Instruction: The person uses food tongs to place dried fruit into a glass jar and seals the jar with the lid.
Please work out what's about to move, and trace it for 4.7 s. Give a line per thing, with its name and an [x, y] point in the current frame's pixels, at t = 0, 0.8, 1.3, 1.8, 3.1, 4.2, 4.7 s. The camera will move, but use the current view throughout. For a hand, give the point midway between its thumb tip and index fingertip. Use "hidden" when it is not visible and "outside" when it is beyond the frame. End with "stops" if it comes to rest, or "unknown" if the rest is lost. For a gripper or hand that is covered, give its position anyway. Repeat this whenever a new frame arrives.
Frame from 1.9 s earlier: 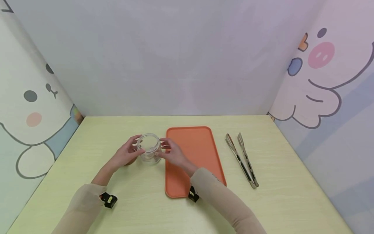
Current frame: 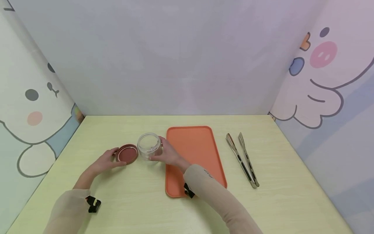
clear glass jar: [150, 148] [149, 147] [150, 146] [155, 144] [167, 144] [171, 148] [172, 150]
dark red jar lid: [127, 154] [128, 154] [127, 154] [127, 153] [124, 140] [139, 146] [151, 148]
left hand: [119, 157] [123, 157] [122, 158] [122, 156] [120, 141] [138, 145] [150, 146]
right hand: [150, 148] [149, 148] [150, 148] [154, 144] [166, 142] [171, 148] [170, 152]

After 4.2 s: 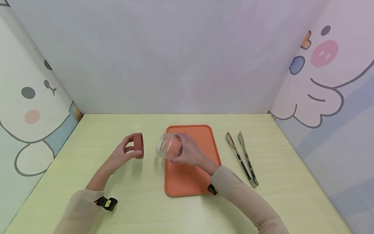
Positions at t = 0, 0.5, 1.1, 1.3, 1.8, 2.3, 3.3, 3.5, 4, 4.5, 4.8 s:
clear glass jar: [171, 147] [171, 150] [173, 151] [174, 151] [175, 152] stops
dark red jar lid: [138, 146] [150, 148] [158, 150] [160, 151] [164, 152] stops
left hand: [137, 144] [149, 146] [158, 147] [159, 148] [163, 149] stops
right hand: [171, 148] [169, 151] [171, 153] [171, 154] stops

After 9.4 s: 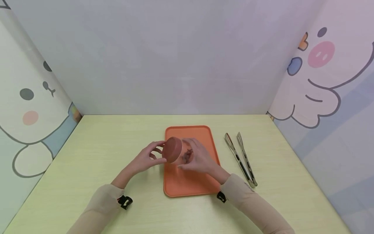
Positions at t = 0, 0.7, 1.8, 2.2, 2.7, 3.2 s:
clear glass jar: [182, 153] [179, 154] [165, 158] [158, 160] [151, 161] hidden
dark red jar lid: [172, 150] [171, 147] [162, 144] [156, 147] [148, 148] hidden
left hand: [165, 152] [162, 154] [151, 148] [145, 149] [137, 150] unknown
right hand: [179, 155] [176, 153] [167, 146] [161, 150] [152, 151] unknown

